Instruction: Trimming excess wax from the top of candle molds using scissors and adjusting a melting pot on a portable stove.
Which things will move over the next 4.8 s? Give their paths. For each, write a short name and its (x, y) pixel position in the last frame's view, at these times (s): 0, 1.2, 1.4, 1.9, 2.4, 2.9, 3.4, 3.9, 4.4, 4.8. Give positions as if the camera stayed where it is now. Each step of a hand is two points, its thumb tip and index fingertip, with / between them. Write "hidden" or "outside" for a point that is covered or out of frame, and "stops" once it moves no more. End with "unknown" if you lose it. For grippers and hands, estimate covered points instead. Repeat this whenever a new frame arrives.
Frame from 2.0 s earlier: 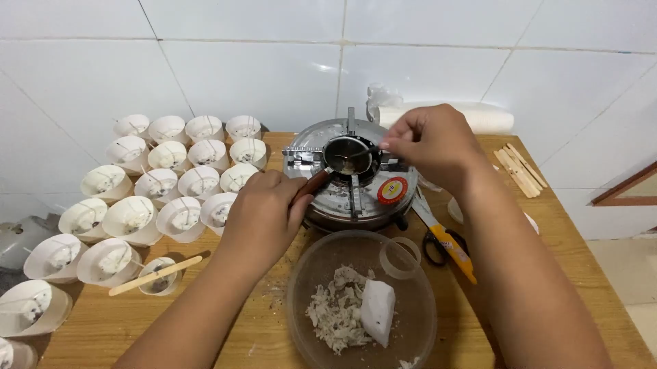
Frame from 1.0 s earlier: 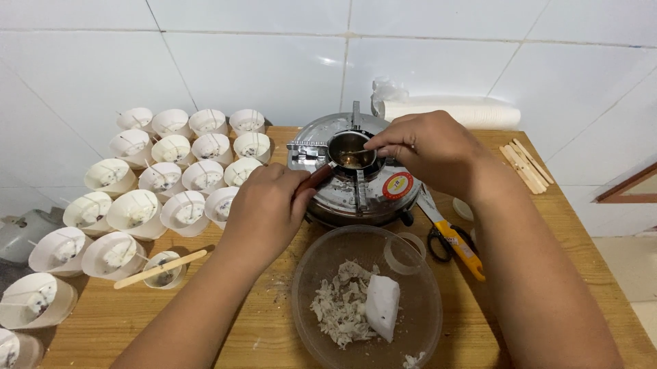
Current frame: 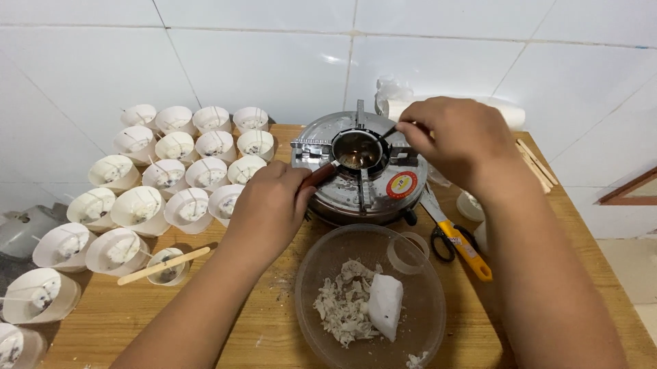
thin metal stirring rod: (386, 134) (372, 141) (373, 145) (383, 169) stops
clear plastic bowl of wax scraps: (371, 299) (371, 299) (371, 299) (371, 299) (371, 299) (368, 302) (359, 295) (342, 290) (346, 293) (349, 295)
white paper cup candle mold: hidden hidden hidden hidden hidden (523, 225) (523, 225) (520, 224) (526, 221) (547, 208)
left hand: (307, 188)/(308, 175) (305, 188)/(305, 174) (304, 187)/(305, 174) (307, 190)/(305, 181) (315, 179)/(313, 162) (346, 268)/(340, 254) (321, 246)/(328, 239) (325, 236)/(311, 238) (344, 232)/(328, 231) (348, 233)/(342, 229)
right hand: (404, 123)/(403, 128) (392, 137)/(391, 145) (400, 140)/(402, 149) (409, 151)/(430, 167) (427, 183)/(453, 212) (494, 177)/(517, 204) (527, 201)/(533, 208) (508, 213)/(533, 212) (522, 208)/(551, 214) (545, 193)/(541, 194)

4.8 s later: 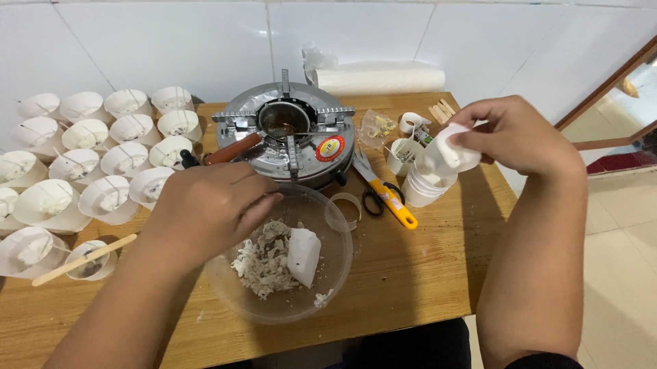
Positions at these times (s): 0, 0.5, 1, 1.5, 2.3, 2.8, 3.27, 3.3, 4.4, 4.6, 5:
white paper cup candle mold: (452, 151) (349, 182) (236, 136) (227, 145) (258, 170) (260, 162) (272, 166) (273, 167) (279, 169) (280, 170) (272, 161)
yellow-handled knife: (383, 192) (383, 192) (383, 192) (383, 192) (383, 192) (380, 196) (307, 232) stops
left hand: (273, 195)/(267, 192) (310, 216)/(312, 157) (228, 152)/(222, 118) (200, 143)/(228, 130) (220, 151)/(261, 162) (227, 148)/(268, 152) (251, 156)/(269, 148) (253, 158)/(270, 149) (273, 168)/(278, 147) (277, 171)/(280, 148) (274, 173)/(267, 133)
right hand: (451, 138)/(449, 140) (358, 159)/(382, 151) (350, 135)/(360, 145) (355, 145)/(368, 156) (370, 201)/(383, 201) (368, 200)/(381, 189) (367, 204)/(381, 199) (368, 206)/(382, 198) (375, 215)/(383, 187) (381, 219)/(390, 191) (370, 222)/(387, 204)

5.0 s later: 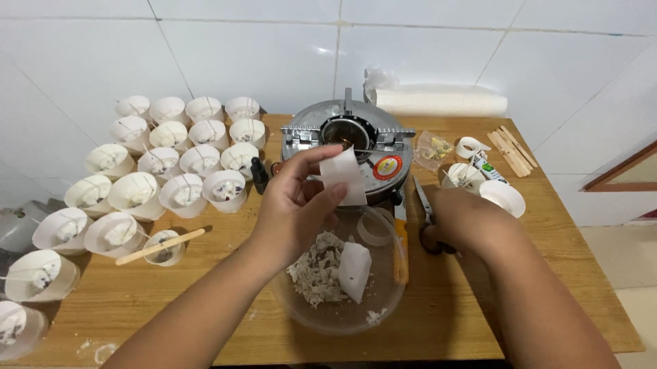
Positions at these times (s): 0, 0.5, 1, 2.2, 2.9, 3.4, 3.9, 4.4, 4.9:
white paper cup candle mold: (343, 178) (339, 178) (339, 179) (314, 166) (307, 175) (286, 160) (315, 190) stops
black-handled scissors: (427, 212) (466, 190) (434, 178) (368, 204) (358, 215) (365, 208) (361, 228) (353, 224) (352, 226)
left hand: (341, 189)/(338, 152) (325, 196)/(332, 156) (326, 190)/(328, 153) (310, 181)/(303, 126) (278, 164)/(313, 148) (289, 169)/(282, 141) (293, 220)/(320, 160) (300, 219)/(321, 164) (313, 219)/(321, 163)
right hand: (421, 247)/(438, 230) (478, 213)/(477, 201) (445, 215)/(443, 216) (392, 262)/(385, 245) (367, 262)/(370, 252) (380, 260)/(378, 244) (374, 279)/(367, 264) (366, 274)/(368, 268) (360, 273)/(369, 269)

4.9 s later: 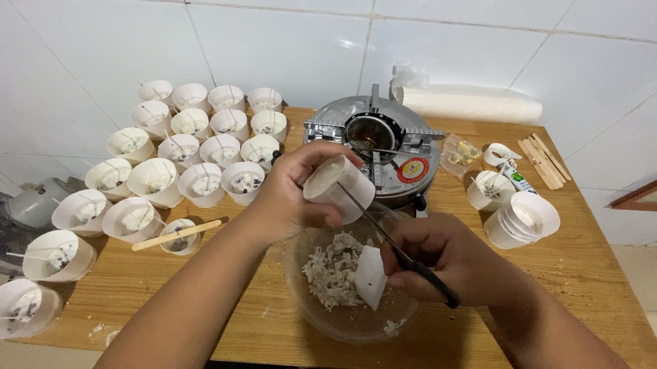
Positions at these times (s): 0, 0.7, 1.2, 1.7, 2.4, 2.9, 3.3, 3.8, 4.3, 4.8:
white paper cup candle mold: (340, 190) (340, 190) (341, 189) (341, 189) (349, 176) (348, 183) (350, 185) (350, 184) (350, 187) (346, 182)
black-handled scissors: (382, 231) (382, 232) (382, 231) (382, 231) (393, 219) (397, 223) (394, 224) stops
left hand: (341, 221)/(351, 161) (339, 219)/(352, 162) (337, 217)/(353, 159) (337, 217)/(354, 160) (359, 211)/(355, 147) (357, 214)/(358, 154) (357, 215)/(364, 153) (359, 217)/(362, 153) (358, 220)/(364, 153) (360, 211)/(362, 149)
right hand: (387, 282)/(396, 278) (385, 279)/(398, 277) (386, 279)/(400, 276) (388, 276)/(398, 276) (395, 264)/(401, 261) (400, 265)/(402, 260) (397, 267)/(401, 264) (395, 267)/(400, 263) (399, 275)/(401, 268) (405, 276)/(403, 268)

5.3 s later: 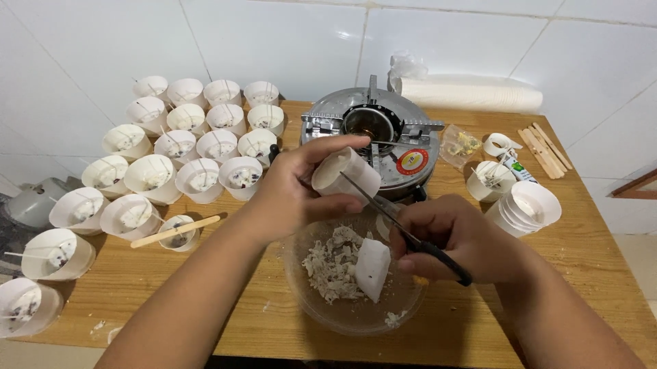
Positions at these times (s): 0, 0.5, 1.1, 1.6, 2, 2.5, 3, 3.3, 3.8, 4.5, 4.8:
white paper cup candle mold: (346, 177) (346, 178) (346, 178) (346, 177) (347, 178) (347, 178) (347, 178) (347, 179) (330, 141) stops
black-handled scissors: (391, 219) (391, 220) (391, 219) (391, 219) (392, 220) (392, 220) (392, 220) (391, 221) (415, 196) (405, 200) (406, 199)
left hand: (360, 207)/(364, 143) (362, 209)/(362, 150) (361, 208)/(360, 150) (361, 208)/(359, 146) (359, 209)/(360, 147) (358, 209)/(359, 147) (357, 209)/(360, 149) (359, 209)/(360, 149) (349, 165)/(326, 112) (351, 175)/(324, 114) (351, 169)/(330, 125)
right hand: (399, 265)/(401, 260) (396, 263)/(403, 260) (396, 260)/(405, 261) (398, 260)/(404, 259) (401, 258)/(405, 260) (404, 256)/(403, 258) (402, 258)/(403, 258) (403, 257)/(405, 259) (427, 254)/(424, 241) (413, 250)/(416, 248) (422, 244)/(414, 247)

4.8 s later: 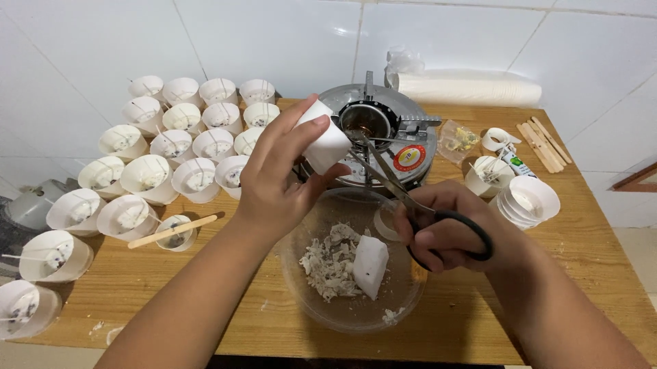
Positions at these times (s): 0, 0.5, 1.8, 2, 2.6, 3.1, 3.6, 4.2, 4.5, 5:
white paper cup candle mold: (323, 138) (344, 164) (336, 142) (338, 141) (342, 144) (348, 144) (347, 148) (360, 156) (361, 156) (339, 134)
black-handled scissors: (401, 195) (408, 192) (415, 187) (418, 187) (413, 188) (409, 190) (395, 193) stops
left hand: (346, 166)/(323, 122) (361, 179)/(350, 149) (352, 170)/(320, 120) (353, 170)/(326, 124) (360, 176)/(335, 127) (359, 182)/(334, 115) (348, 164)/(337, 111) (361, 177)/(353, 117) (363, 175)/(351, 120) (342, 158)/(324, 101)
right hand: (418, 240)/(410, 244) (437, 221)/(416, 238) (443, 219)/(417, 235) (445, 217)/(420, 234) (439, 216)/(420, 236) (423, 230)/(405, 237) (393, 242)/(406, 240) (386, 232)/(399, 238) (389, 229)/(392, 233) (389, 238)/(384, 231)

